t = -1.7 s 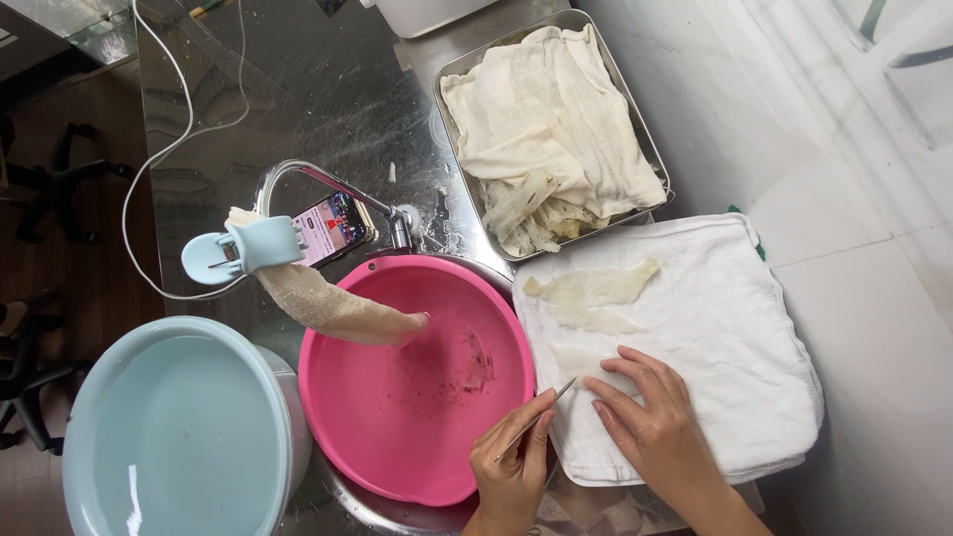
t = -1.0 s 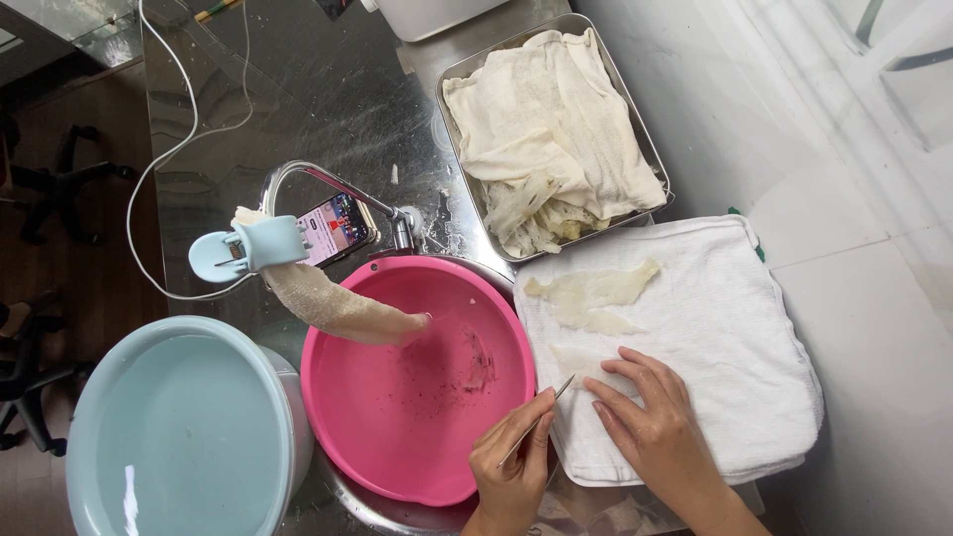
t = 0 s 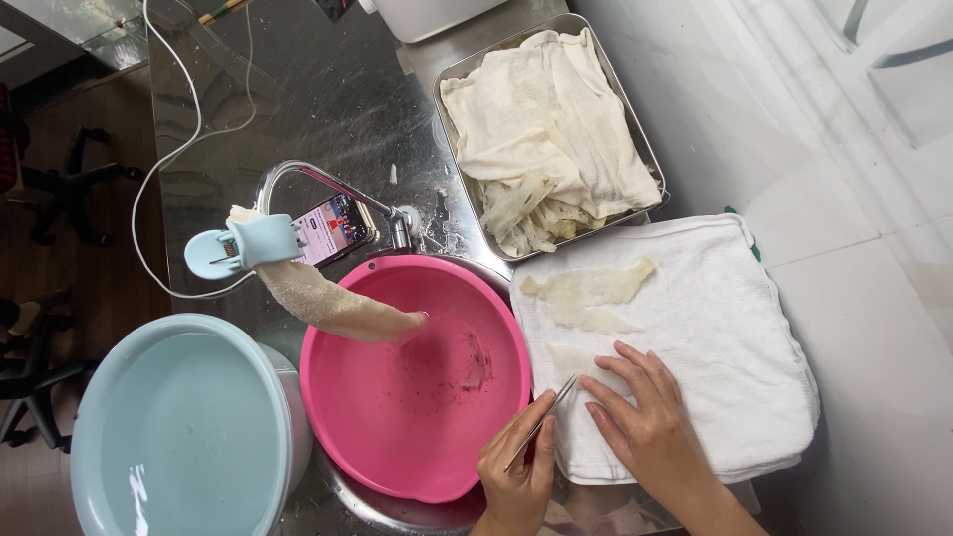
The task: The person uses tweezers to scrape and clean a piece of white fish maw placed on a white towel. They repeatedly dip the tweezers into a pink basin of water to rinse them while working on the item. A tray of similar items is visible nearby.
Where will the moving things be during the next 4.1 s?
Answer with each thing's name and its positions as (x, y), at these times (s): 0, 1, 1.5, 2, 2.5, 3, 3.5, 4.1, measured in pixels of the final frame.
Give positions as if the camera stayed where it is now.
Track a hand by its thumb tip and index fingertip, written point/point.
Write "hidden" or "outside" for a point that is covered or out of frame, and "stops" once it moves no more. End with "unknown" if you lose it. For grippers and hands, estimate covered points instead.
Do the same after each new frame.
metal tweezers: (541, 423) (539, 421) (453, 461) (533, 425) (546, 422) stops
left hand: (552, 421)/(546, 398) (545, 419)/(546, 398) (475, 436)/(468, 414) (543, 422)/(546, 403) (557, 416)/(558, 397) stops

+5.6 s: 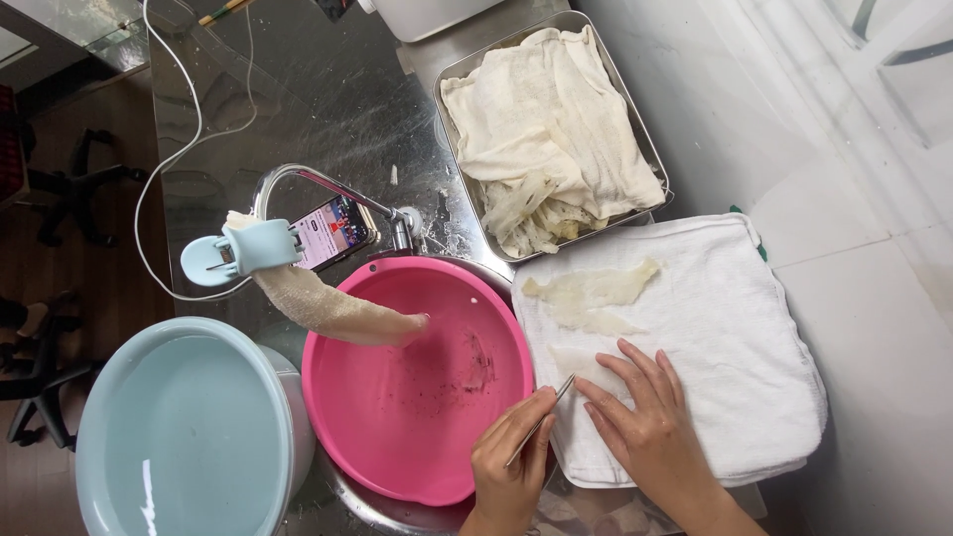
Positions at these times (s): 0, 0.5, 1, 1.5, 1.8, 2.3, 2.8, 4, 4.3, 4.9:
metal tweezers: (541, 420) (546, 422) (547, 421) (546, 423) (546, 423) (546, 424) (549, 422) (544, 424) (467, 447) (546, 418)
left hand: (550, 417)/(553, 396) (558, 416)/(559, 397) (557, 418)/(561, 397) (556, 418)/(560, 400) (559, 418)/(560, 398) (556, 419)/(560, 400) (559, 418)/(562, 399) (555, 419)/(559, 403) (487, 426)/(481, 408) (559, 415)/(562, 396)

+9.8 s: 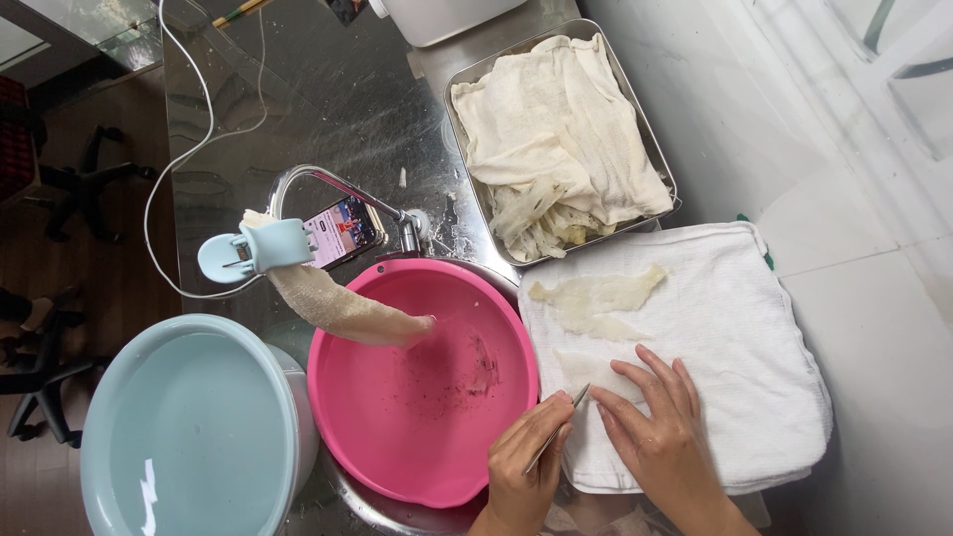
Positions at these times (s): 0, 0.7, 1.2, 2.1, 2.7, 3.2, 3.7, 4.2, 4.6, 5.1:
metal tweezers: (557, 427) (557, 428) (558, 429) (552, 429) (553, 427) (451, 463) (554, 429) stops
left hand: (568, 425)/(571, 405) (567, 426)/(570, 406) (567, 426)/(572, 406) (562, 425)/(566, 407) (562, 425)/(568, 406) (471, 437)/(460, 417) (565, 423)/(569, 406) stops

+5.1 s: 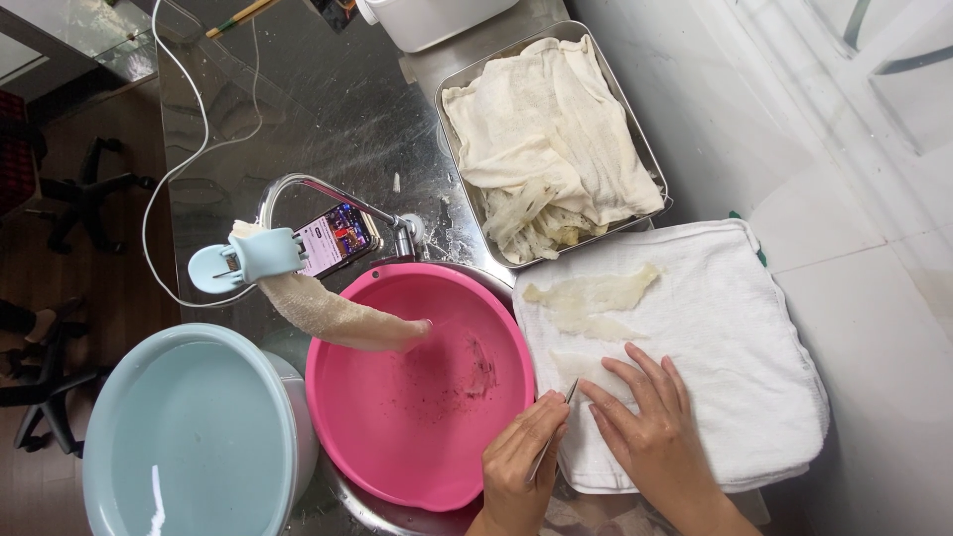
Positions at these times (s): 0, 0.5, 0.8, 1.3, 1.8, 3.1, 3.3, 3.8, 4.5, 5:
right hand: (596, 409)/(581, 384) (597, 409)/(580, 386) (595, 409)/(580, 386) (596, 409)/(581, 384) (594, 409)/(581, 386) (595, 410)/(580, 385) (595, 409)/(580, 384) (597, 411)/(580, 385) (605, 410)/(598, 385) (653, 389)/(650, 364)

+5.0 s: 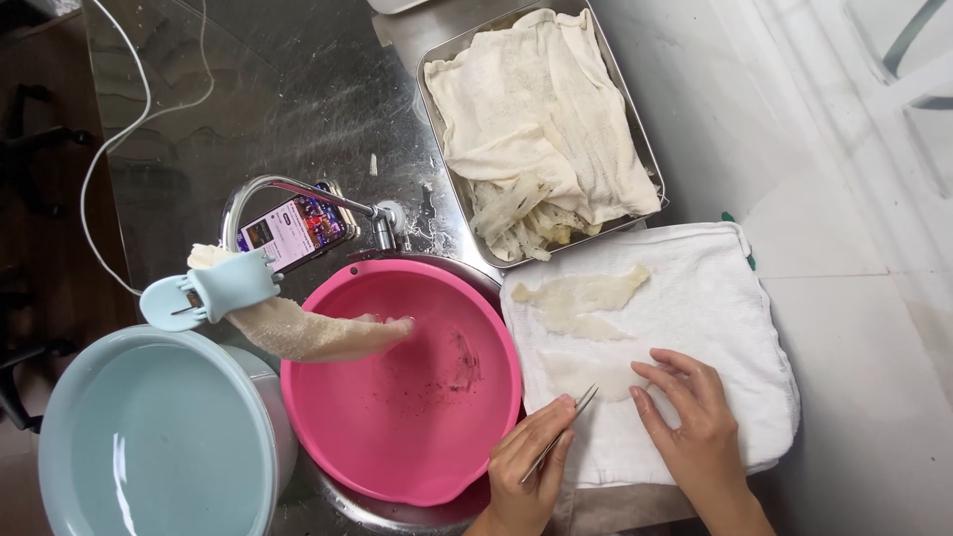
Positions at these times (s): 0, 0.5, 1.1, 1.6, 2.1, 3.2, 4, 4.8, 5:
metal tweezers: (558, 433) (588, 431) (582, 421) (580, 418) (577, 419) (544, 435) (561, 437) stops
left hand: (567, 430)/(571, 407) (598, 426)/(608, 412) (593, 416)/(599, 397) (590, 414)/(596, 396) (587, 416)/(594, 400) (559, 430)/(561, 411) (570, 432)/(576, 413) (571, 434)/(573, 412) (571, 435)/(577, 420)
right hand: (638, 390)/(636, 366) (648, 392)/(642, 367) (638, 398)/(625, 384) (638, 397)/(625, 384) (637, 397)/(627, 384) (638, 398)/(627, 384) (614, 409)/(602, 393) stops

